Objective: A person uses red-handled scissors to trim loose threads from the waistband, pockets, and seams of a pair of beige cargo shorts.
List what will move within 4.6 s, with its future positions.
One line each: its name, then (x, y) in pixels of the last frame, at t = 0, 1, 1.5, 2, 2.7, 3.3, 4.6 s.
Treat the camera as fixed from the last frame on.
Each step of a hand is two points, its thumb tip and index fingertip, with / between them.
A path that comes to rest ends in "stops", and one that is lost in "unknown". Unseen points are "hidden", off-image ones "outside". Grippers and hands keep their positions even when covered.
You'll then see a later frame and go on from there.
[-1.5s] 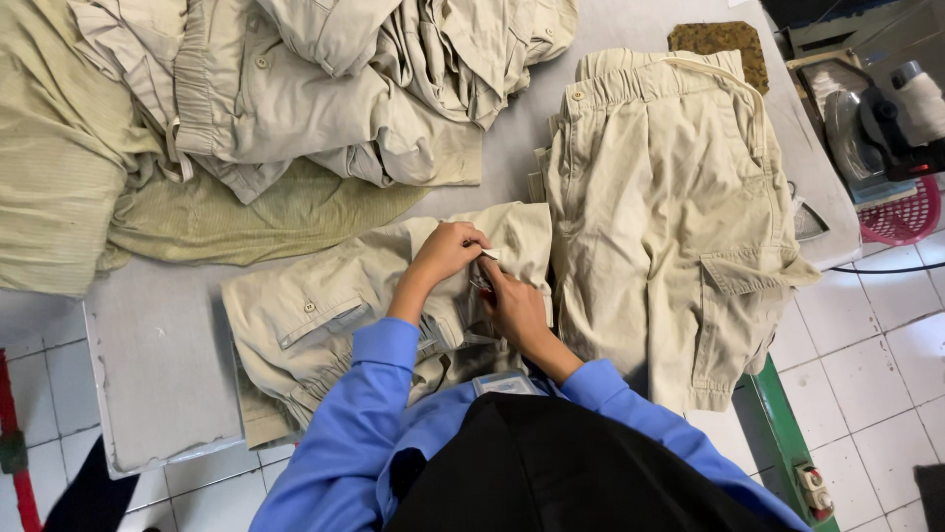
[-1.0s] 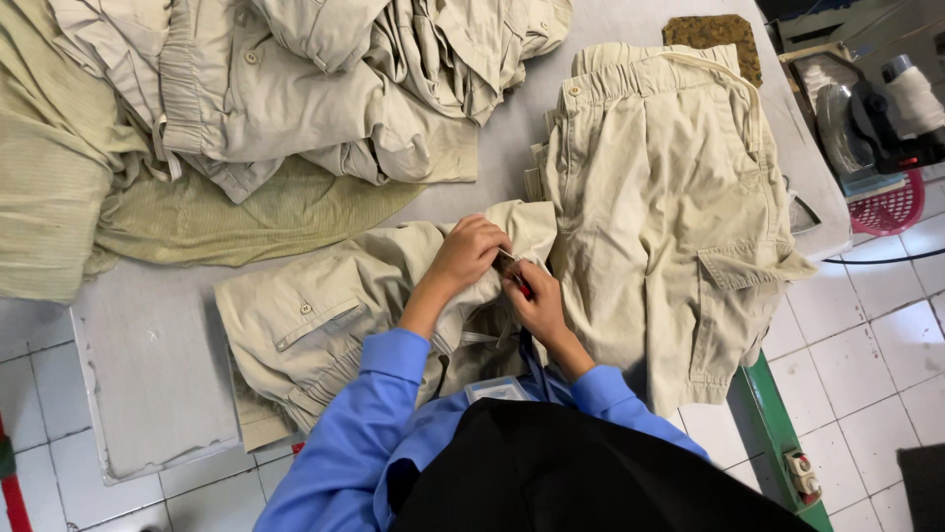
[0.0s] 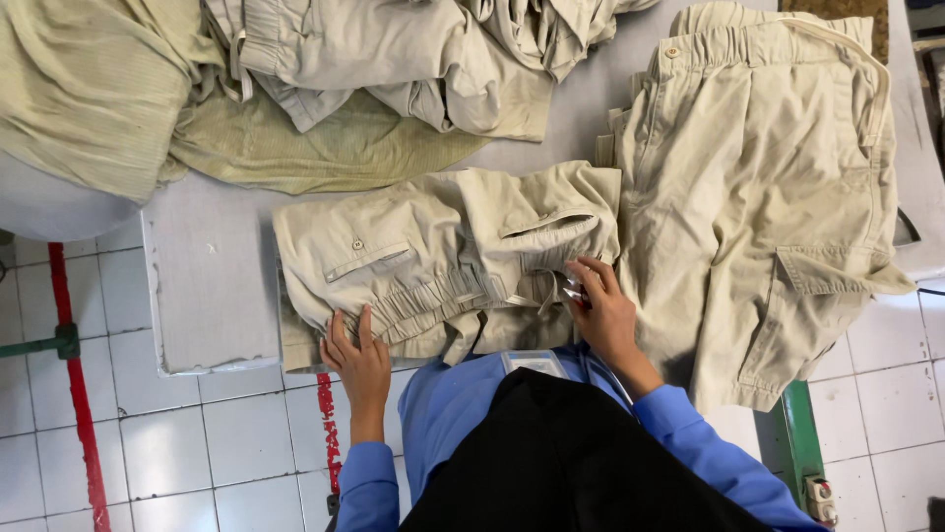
beige cargo shorts: (447, 266) (440, 262) (440, 252) (437, 252) (441, 252) (444, 236) (452, 266)
red-handled scissors: (577, 293) (465, 302) (474, 282) (478, 275) (469, 296) (528, 228) (605, 225)
left hand: (371, 349)/(369, 315) (345, 242)/(355, 224) (367, 280)/(345, 285) (362, 284)/(377, 270) (363, 269)/(364, 261) (374, 219)/(380, 230) (496, 178)/(505, 173)
right hand: (578, 300)/(572, 272) (456, 319)/(445, 289) (465, 296)/(458, 257) (457, 294)/(454, 289) (451, 317)/(458, 306) (529, 242)/(530, 189) (588, 234)/(582, 244)

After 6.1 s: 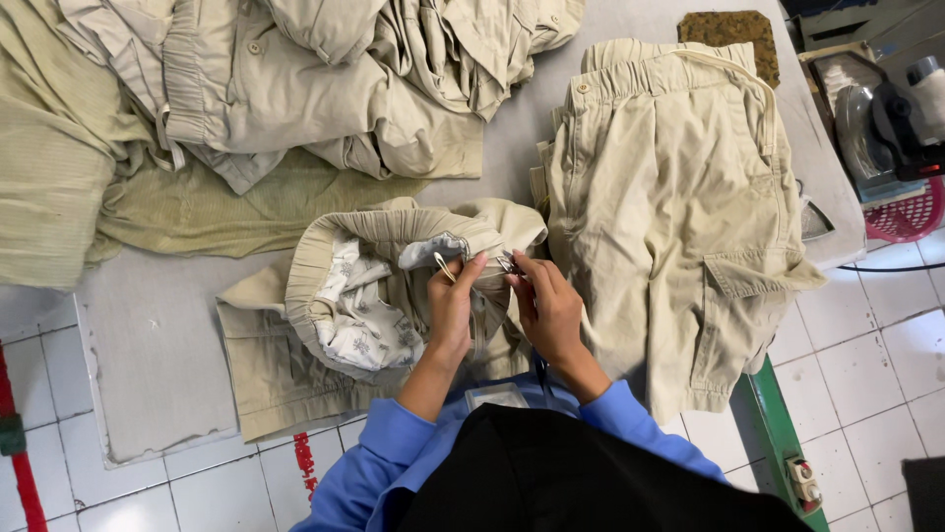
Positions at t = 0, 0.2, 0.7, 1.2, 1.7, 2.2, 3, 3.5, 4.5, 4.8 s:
beige cargo shorts: (402, 310) (400, 311) (403, 310) (401, 309) (400, 311) (392, 305) (389, 304) (395, 307) (387, 225) (378, 229)
red-handled scissors: (514, 269) (524, 272) (522, 271) (513, 268) (531, 263) (543, 250) (454, 308) (542, 259) (353, 286) (326, 279)
left hand: (488, 265)/(487, 261) (486, 262)/(485, 262) (493, 258)/(489, 267) (490, 262)/(488, 270) (488, 264)/(490, 262) (287, 339)/(284, 341) (307, 325)/(285, 319) (307, 329)/(289, 329) (255, 301)/(257, 296) (227, 303)/(251, 290)
right hand: (514, 281)/(516, 265) (523, 284)/(522, 268) (524, 282)/(520, 264) (516, 277)/(512, 262) (522, 275)/(520, 261) (529, 256)/(543, 255) (454, 329)/(455, 321) (540, 265)/(542, 242) (340, 302)/(344, 301) (299, 284)/(312, 306)

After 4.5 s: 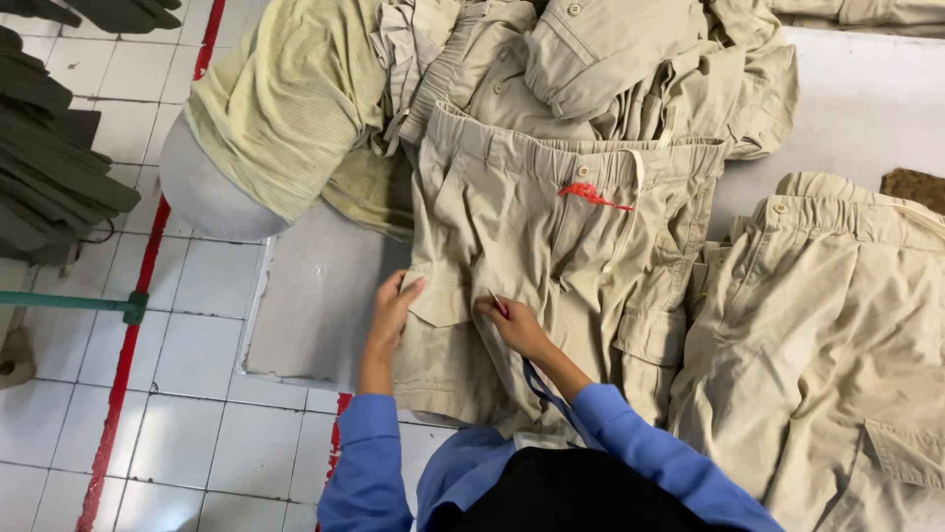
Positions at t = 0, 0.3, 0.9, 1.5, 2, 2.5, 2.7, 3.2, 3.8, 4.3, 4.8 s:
beige cargo shorts: (554, 266) (555, 268) (564, 273) (570, 271) (566, 265) (571, 260) (567, 267) (564, 268) (574, 272) (576, 279) (575, 285)
red-handled scissors: (499, 306) (485, 292) (506, 311) (586, 296) (534, 309) (564, 260) (551, 305) (572, 259) (610, 288) (595, 284) (601, 262)
left hand: (423, 288)/(424, 284) (423, 285)/(437, 280) (436, 279)/(453, 275) (514, 348)/(490, 329) (492, 333)/(491, 326) (443, 302)/(431, 300) (491, 299)/(474, 295) (489, 327)/(503, 330) (501, 337)/(512, 335) (485, 344)/(493, 336) (562, 331)/(547, 320)
right hand: (485, 316)/(485, 316) (465, 288)/(463, 310) (486, 303)/(492, 327) (561, 296)/(585, 285) (533, 317)/(526, 305) (547, 273)/(545, 261) (539, 310)/(526, 300) (564, 266)/(567, 257) (572, 286)/(591, 250) (575, 302)/(592, 296) (570, 284)/(579, 295)

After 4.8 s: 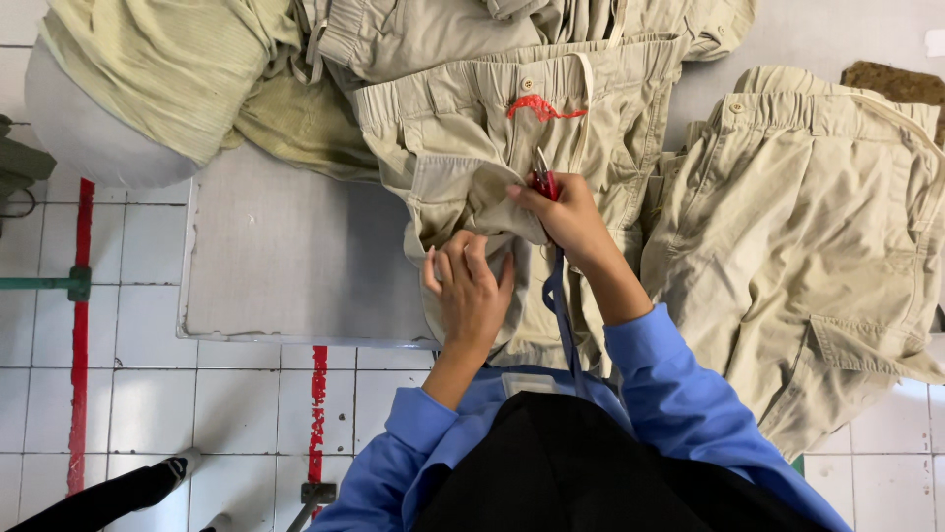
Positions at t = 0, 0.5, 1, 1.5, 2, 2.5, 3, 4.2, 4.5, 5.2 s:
red-handled scissors: (543, 177) (532, 189) (531, 254) (530, 236) (524, 249) (485, 254) (476, 246) (504, 212) (549, 177) (522, 317)
left hand: (506, 256)/(486, 244) (506, 268)/(500, 263) (502, 273)/(493, 268) (508, 270)/(502, 265) (475, 252)/(486, 277) (463, 263)/(467, 283) (450, 265)/(461, 275) (428, 223)/(427, 202) (436, 270)/(402, 261) (421, 272)/(435, 248)
right hand: (512, 204)/(522, 215) (519, 198)/(527, 194) (504, 265)/(498, 257) (507, 253)/(508, 258) (521, 268)/(528, 253) (494, 266)/(502, 252) (479, 265)/(491, 248) (482, 226)/(489, 219) (538, 193)/(545, 176) (516, 329)/(516, 315)

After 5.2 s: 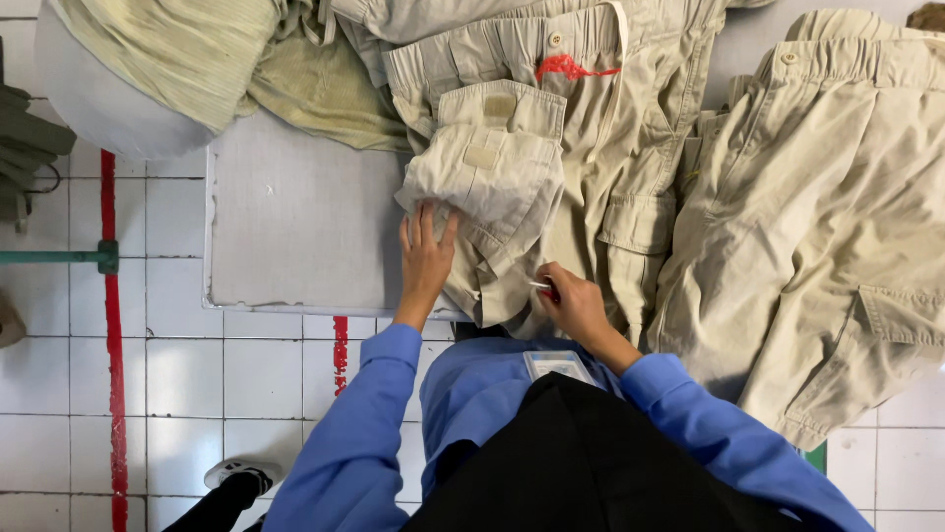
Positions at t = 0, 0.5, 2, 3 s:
beige cargo shorts: (546, 163) (545, 161) (564, 176) (553, 173)
red-handled scissors: (546, 288) (505, 299) (672, 274) (621, 271)
left hand: (442, 242)/(456, 216) (448, 217)/(452, 209) (484, 227)/(487, 207) (556, 272)/(556, 262)
right hand: (540, 301)/(541, 286) (511, 325)/(516, 306) (642, 270)/(647, 295) (594, 282)/(602, 299)

